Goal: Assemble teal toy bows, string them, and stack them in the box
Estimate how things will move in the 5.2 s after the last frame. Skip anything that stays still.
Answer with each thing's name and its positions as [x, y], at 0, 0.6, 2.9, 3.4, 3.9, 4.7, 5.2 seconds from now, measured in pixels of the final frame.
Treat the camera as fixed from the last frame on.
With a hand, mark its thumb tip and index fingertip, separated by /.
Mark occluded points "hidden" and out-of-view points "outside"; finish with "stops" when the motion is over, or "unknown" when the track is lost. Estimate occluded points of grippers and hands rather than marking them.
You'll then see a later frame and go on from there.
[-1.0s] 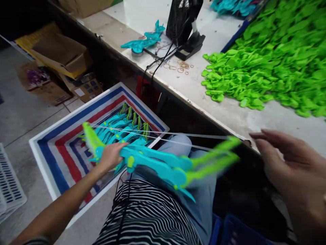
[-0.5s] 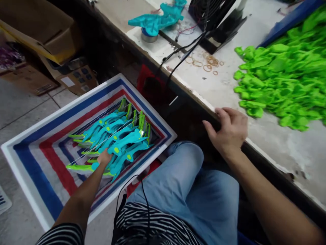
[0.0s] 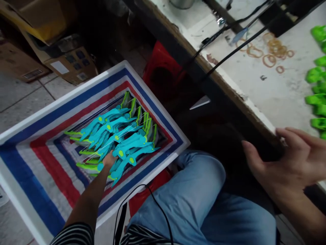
pair of strung teal toy bows: [124, 151] [122, 145] hidden hidden [188, 237] stops
teal toy bow with green tips: hidden hidden hidden hidden outside [230, 215] [244, 218]
left hand: [118, 156]/[115, 152] [113, 144]/[106, 138] unknown
right hand: [241, 140]/[274, 127] [236, 145]/[281, 127] unknown

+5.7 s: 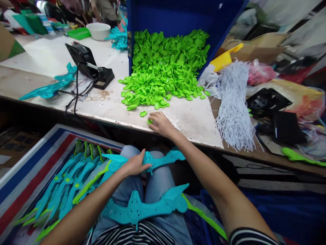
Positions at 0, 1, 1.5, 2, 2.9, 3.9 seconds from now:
small green plastic cap: [150, 121] [149, 163] hidden hidden hidden hidden
small green plastic cap: [143, 114] [143, 114] [143, 114] [149, 115] [152, 165] [151, 167]
left hand: [150, 165]/[145, 149] [154, 160]/[150, 160] [149, 162]/[150, 155] [148, 167]/[151, 158] [158, 157]/[147, 160] [155, 165]/[151, 160]
right hand: [147, 124]/[146, 119] [147, 166]/[148, 155] [149, 148]/[148, 145] [149, 112]/[146, 114] [152, 170]/[149, 166] [149, 170]/[152, 152]

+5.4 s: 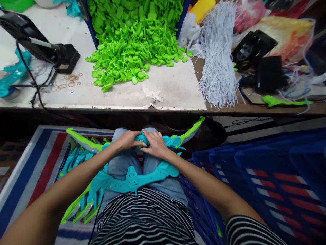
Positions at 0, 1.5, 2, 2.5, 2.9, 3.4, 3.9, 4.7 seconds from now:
teal toy bow with green tips: [132, 180] [132, 180] [132, 180] [132, 180] [134, 178] [139, 173] [139, 171] [140, 168]
small green plastic cap: [134, 80] [134, 80] [134, 80] [135, 80] [141, 92] [142, 100] [142, 169] [142, 168]
left hand: [144, 143]/[141, 136] [141, 145]/[142, 140] [145, 144]/[141, 140] [140, 155]/[147, 146] [139, 180]/[136, 164] [141, 165]/[141, 162] [144, 159]/[137, 164] [145, 163]/[141, 164]
right hand: [141, 149]/[141, 131] [142, 148]/[139, 141] [140, 149]/[140, 130] [135, 86]/[136, 84] [141, 90]/[142, 92] [140, 103]/[140, 100] [142, 176]/[139, 168] [142, 172]/[140, 156]

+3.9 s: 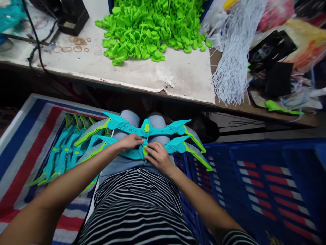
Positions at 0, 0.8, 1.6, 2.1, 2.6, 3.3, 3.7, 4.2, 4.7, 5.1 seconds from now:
teal toy bow with green tips: [144, 150] [143, 149] [145, 148] [146, 157] [146, 155] [144, 153] [144, 154] [145, 154] [145, 154] [145, 158]
small green plastic cap: hidden hidden hidden hidden hidden [156, 92] [144, 157] [144, 158] [144, 157] [144, 164]
left hand: [148, 142]/[140, 145] [147, 145]/[143, 147] [149, 162]/[148, 139] [155, 144]/[144, 153] [154, 143]/[144, 152] [150, 142]/[140, 148] [151, 143]/[139, 148] [148, 154]/[142, 151] [147, 156]/[145, 151] [147, 160]/[146, 153]
right hand: [144, 157]/[142, 149] [143, 154]/[143, 139] [126, 56]/[130, 58] [153, 72]/[152, 71] [154, 75]/[154, 72] [155, 97]/[154, 92] [145, 161]/[141, 157] [144, 158]/[146, 147] [141, 161]/[144, 143] [142, 166]/[144, 142]

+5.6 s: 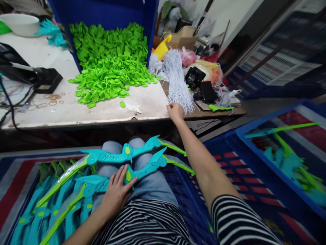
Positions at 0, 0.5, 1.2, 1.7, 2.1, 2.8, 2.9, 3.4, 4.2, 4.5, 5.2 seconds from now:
teal toy bow with green tips: [127, 154] [125, 154] [122, 156] stops
teal toy bow with green tips: [127, 177] [128, 176] [124, 179] [125, 178] [125, 178] [126, 182] [125, 182] [130, 181] [119, 184] [121, 184] [124, 185]
small green plastic cap: [127, 150] [126, 152] [122, 153] stops
small green plastic cap: [128, 176] [126, 172] [124, 179] stops
white bowstring: hidden hidden hidden [173, 128] [179, 138] [173, 144] [175, 141] [150, 193] [157, 195] stops
white bowstring: hidden hidden hidden [180, 127] [187, 139] [183, 142] [185, 142] [184, 138] [169, 135] [169, 132] [165, 132]
left hand: [126, 186]/[137, 176] [130, 166]/[130, 153] [126, 164]/[126, 153] [160, 158]/[159, 158] [181, 178]/[179, 181] [187, 175]/[188, 179] [187, 175]/[189, 179] [137, 196]/[128, 209] [143, 185]/[141, 177] [149, 173]/[146, 173] [181, 161]/[181, 164]
right hand: [168, 105]/[168, 106] [171, 103]/[174, 98] [173, 116]/[178, 117] [179, 145]/[180, 146] [195, 171]/[195, 173] [192, 174]/[191, 177] [193, 172]/[192, 175] [194, 175]/[195, 178] [188, 159]/[186, 160] [184, 155]/[183, 156] [182, 159]/[180, 158]

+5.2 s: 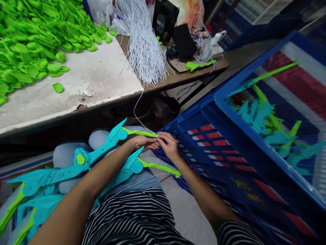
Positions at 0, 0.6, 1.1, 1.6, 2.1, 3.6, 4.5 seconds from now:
teal toy bow with green tips: [80, 162] [83, 157] [85, 154] [89, 152] [80, 150] [76, 152] [76, 152]
white bowstring: [135, 112] [150, 139] [70, 164] [62, 198] [46, 186] [33, 193] [30, 194]
left hand: [159, 140]/[159, 143] [106, 147]/[106, 150] outside [3, 209]/[30, 197] outside outside outside
right hand: [158, 138]/[156, 138] [158, 138]/[160, 126] [153, 129]/[155, 119] [69, 175]/[58, 169] [66, 163]/[63, 160] [63, 165]/[63, 159] [64, 166]/[63, 159]

